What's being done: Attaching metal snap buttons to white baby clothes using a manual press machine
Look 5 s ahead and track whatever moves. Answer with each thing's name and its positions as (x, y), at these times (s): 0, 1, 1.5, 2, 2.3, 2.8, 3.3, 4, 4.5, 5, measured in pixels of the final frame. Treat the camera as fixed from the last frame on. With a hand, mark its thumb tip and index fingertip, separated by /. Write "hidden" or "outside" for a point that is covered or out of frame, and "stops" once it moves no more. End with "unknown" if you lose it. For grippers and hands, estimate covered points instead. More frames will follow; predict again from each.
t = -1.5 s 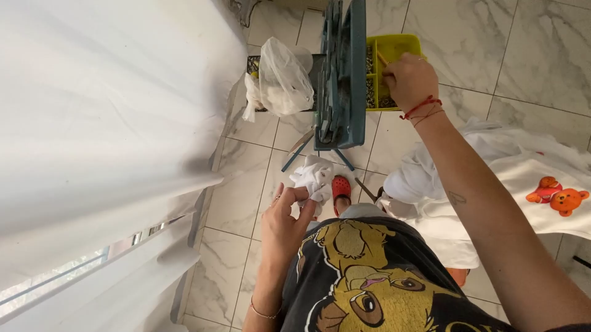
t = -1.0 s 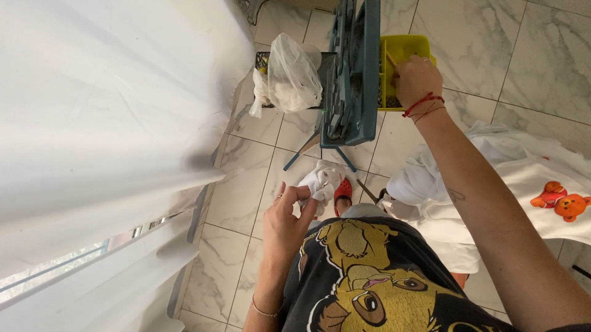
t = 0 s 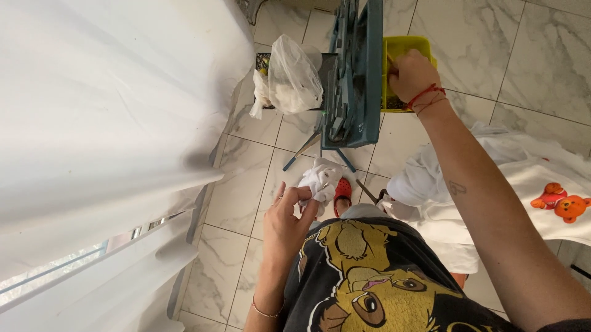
white baby garment: (321, 180) (314, 180) (312, 182) (314, 191) (311, 191) (317, 195) (328, 202) (335, 165) (332, 160) (323, 150)
left hand: (313, 199)/(307, 204) (310, 200)/(304, 201) (309, 209)/(304, 211) (315, 229)/(308, 231) (309, 231)/(304, 233) (321, 249)/(311, 244) (321, 193)/(310, 189) (327, 150)/(326, 152) (325, 142)/(323, 147) (328, 144)/(326, 147)
right hand: (391, 71)/(396, 74) (343, 152)/(344, 150) (335, 171)/(332, 168) (333, 166)/(329, 161) (332, 169)/(326, 166) (327, 167)/(321, 165) (317, 186)/(316, 190) (337, 143)/(339, 138) (335, 134)/(341, 138) (342, 147)/(352, 149)

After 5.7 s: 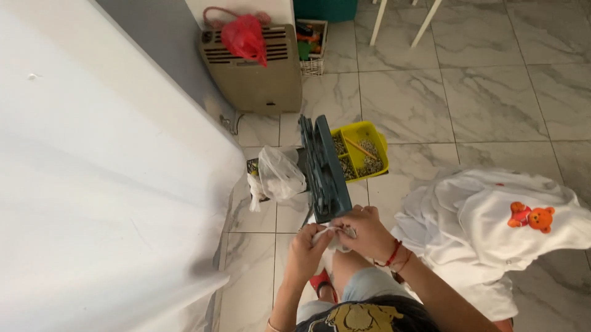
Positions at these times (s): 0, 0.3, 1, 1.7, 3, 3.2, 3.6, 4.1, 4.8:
white baby garment: (331, 240) (348, 240) (346, 231) (336, 235) (335, 230) (333, 232) (325, 236) (321, 235) (335, 252)
left hand: (329, 232)/(326, 241) (345, 243)/(343, 242) (337, 243)/(338, 245) (328, 245)/(330, 247) (327, 242)/(329, 244) (324, 243)/(327, 244) (321, 247)/(323, 248) (314, 247)/(317, 249) (301, 246)/(307, 249)
right hand: (336, 232)/(331, 229) (371, 221)/(370, 225) (343, 168)/(345, 167) (349, 168)/(352, 174) (363, 159)/(366, 159) (362, 161)/(364, 159) (327, 205)/(329, 201) (322, 219)/(321, 213) (358, 253)/(359, 245)

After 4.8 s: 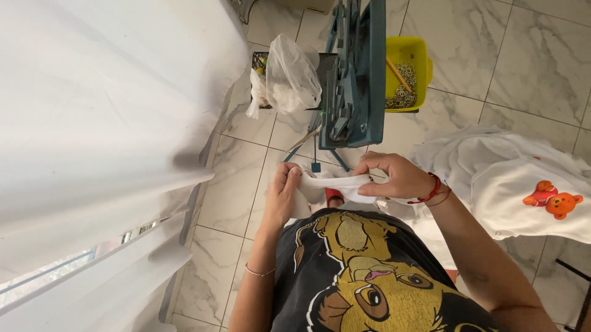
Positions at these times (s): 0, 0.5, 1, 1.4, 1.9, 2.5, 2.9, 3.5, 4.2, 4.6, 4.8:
white baby garment: (332, 185) (333, 180) (330, 160) (325, 160) (320, 163) (329, 167) (342, 180) (338, 179) (343, 172) stops
left hand: (296, 170)/(302, 174) (327, 177)/(325, 174) (323, 142)/(321, 145) (321, 143)/(320, 147) (321, 146)/(319, 149) (330, 166)/(327, 162) (346, 180)/(338, 177) stops
right hand: (357, 193)/(360, 185) (334, 181)/(334, 176) (332, 133)/(337, 136) (334, 145)/(339, 147) (331, 142)/(337, 143) (353, 134)/(356, 138) (369, 91)/(369, 89) (342, 140)/(350, 146) (402, 81)/(403, 85) (396, 88)/(397, 90) (394, 85)/(397, 83)

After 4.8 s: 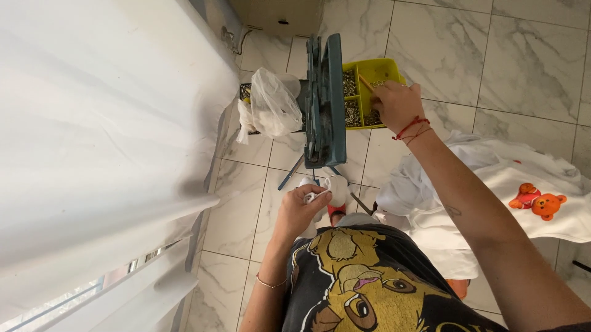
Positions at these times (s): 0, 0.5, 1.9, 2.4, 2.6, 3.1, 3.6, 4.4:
white baby garment: (330, 191) (327, 192) (315, 202) (318, 210) (326, 211) (331, 207) (332, 206) (322, 187)
left hand: (331, 200)/(326, 198) (328, 200)/(324, 198) (321, 200)/(321, 200) (328, 216)/(314, 206) (318, 225)/(308, 211) (313, 211)/(309, 200) (320, 216)/(305, 210) (306, 167)/(307, 173)
right hand: (374, 104)/(376, 102) (376, 101)/(376, 101) (317, 216)/(315, 195) (329, 208)/(336, 201) (339, 203)/(345, 204) (341, 206)/(339, 200) (339, 201)/(333, 196) (320, 168)/(326, 165)

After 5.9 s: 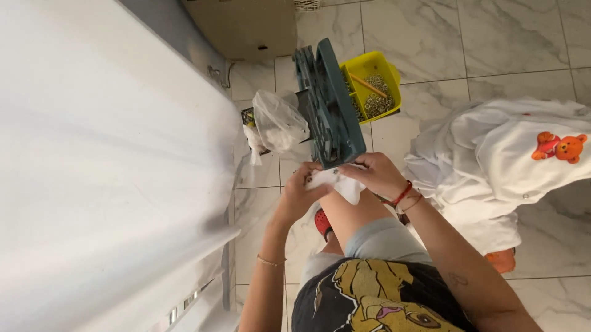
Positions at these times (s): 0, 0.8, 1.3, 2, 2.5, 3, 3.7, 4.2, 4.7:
white baby garment: (338, 182) (371, 189) (350, 189) (341, 199) (338, 190) (346, 194) (330, 196) (336, 202) (339, 211)
left hand: (331, 191)/(322, 171) (376, 202)/(389, 201) (348, 202)/(355, 202) (337, 206)/(342, 204) (337, 206)/(340, 201) (338, 204)/(340, 201) (330, 209)/(330, 204) (325, 213)/(329, 216) (333, 225)/(338, 240)
right hand: (341, 170)/(343, 172) (358, 123)/(357, 124) (339, 83)/(342, 89) (341, 166)/(338, 170) (333, 167)/(331, 158) (371, 110)/(373, 105) (348, 147)/(347, 148) (343, 170)/(341, 171) (348, 234)/(329, 222)

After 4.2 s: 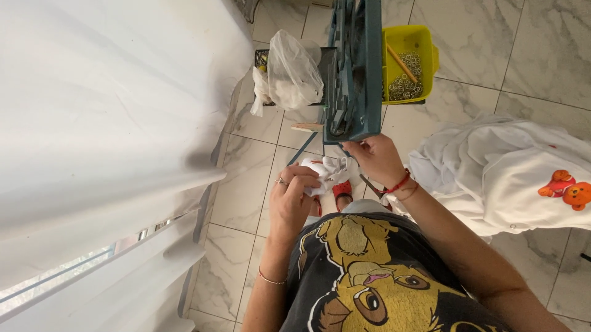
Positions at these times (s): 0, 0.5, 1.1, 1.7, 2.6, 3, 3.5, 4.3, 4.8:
white baby garment: (328, 173) (328, 184) (333, 184) (341, 181) (335, 158) (331, 150) (337, 156) (362, 186) (371, 169)
left hand: (314, 181)/(316, 186) (317, 197)/(317, 214) (319, 207)/(300, 220) (336, 179)/(336, 183) (323, 139)/(325, 143) (323, 136)/(324, 139) (322, 140)/(323, 141) (369, 187)/(365, 183) (370, 184)/(356, 185)
right hand: (346, 142)/(344, 143) (330, 209)/(315, 192) (332, 207)/(326, 203) (346, 171)/(343, 169) (338, 132)/(344, 141) (338, 144)/(342, 147) (342, 144)/(345, 147) (368, 179)/(362, 176) (367, 171)/(360, 173)

